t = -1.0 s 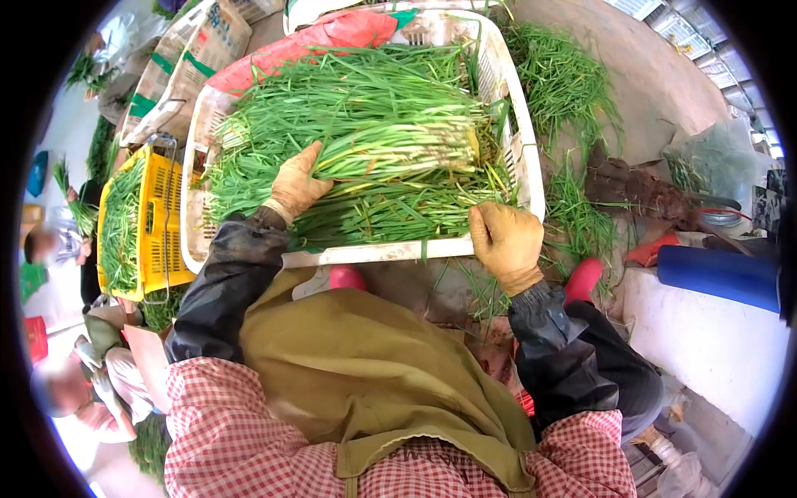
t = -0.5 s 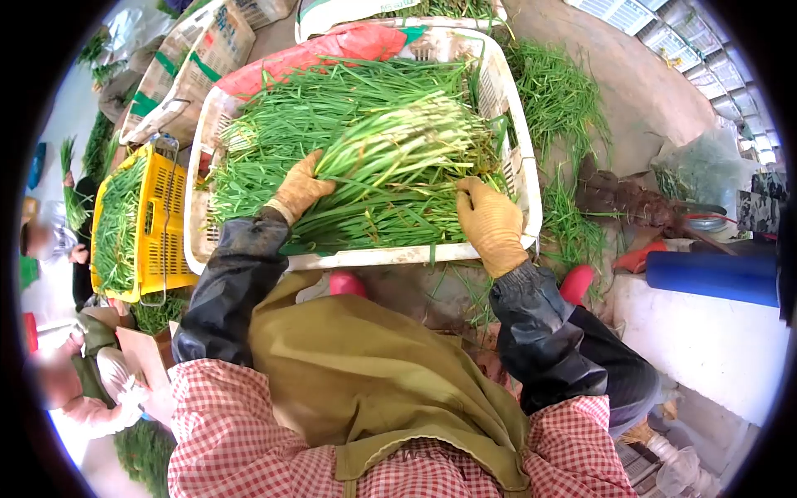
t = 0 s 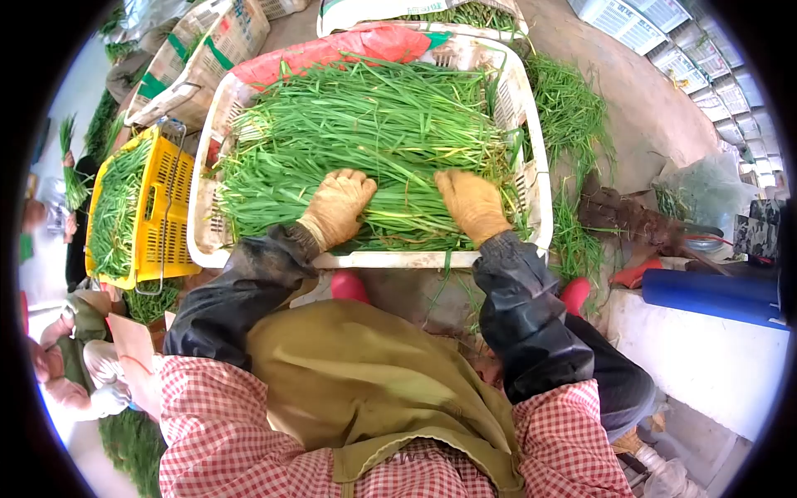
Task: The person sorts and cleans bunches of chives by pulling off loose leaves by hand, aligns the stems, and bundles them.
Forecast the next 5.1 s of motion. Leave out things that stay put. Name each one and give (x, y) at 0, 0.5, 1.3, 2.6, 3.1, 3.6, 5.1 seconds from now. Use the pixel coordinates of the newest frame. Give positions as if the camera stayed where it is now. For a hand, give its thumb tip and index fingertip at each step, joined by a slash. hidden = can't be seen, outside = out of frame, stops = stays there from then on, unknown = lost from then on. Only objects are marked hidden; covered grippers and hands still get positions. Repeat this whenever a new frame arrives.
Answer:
bunch of green chives: (386, 193) (394, 150) (377, 133) (254, 167) (329, 225) (324, 279) (694, 240)
left hand: (353, 221)/(367, 187) (365, 190)/(371, 161) (345, 192)/(352, 168) (312, 203)/(306, 161) (270, 174)/(283, 161) (419, 237)/(430, 218) (157, 106)/(242, 74)
right hand: (443, 180)/(451, 181) (549, 195)/(538, 185) (443, 144)/(437, 134) (242, 209)/(276, 111) (315, 241)/(323, 204) (324, 292)/(310, 250) unknown

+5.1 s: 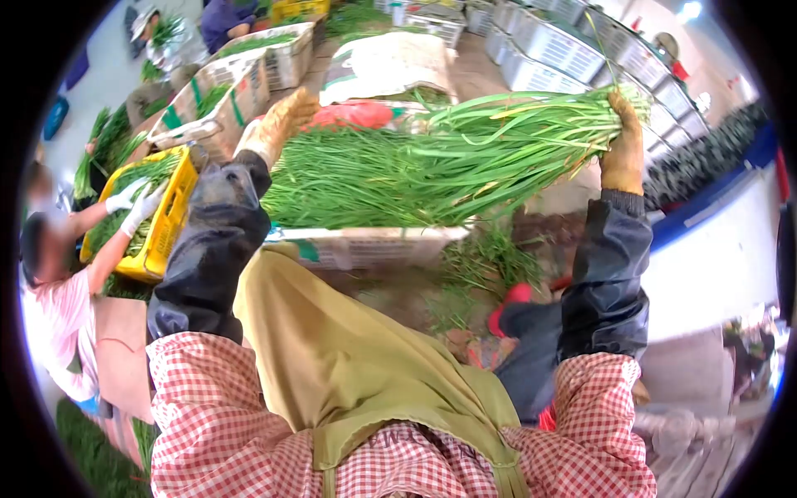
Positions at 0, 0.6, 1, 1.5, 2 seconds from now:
bunch of green chives: (517, 143) (478, 263) (418, 249) (417, 262) (424, 264)
left hand: (299, 92)/(318, 101) (449, 252)/(473, 256) (391, 232)/(409, 233) (367, 235)/(391, 244) (376, 283)/(396, 254)
right hand: (613, 97)/(601, 91) (486, 141)/(476, 144) (406, 143)/(406, 147) (481, 182)/(477, 187) (484, 245)/(453, 255)

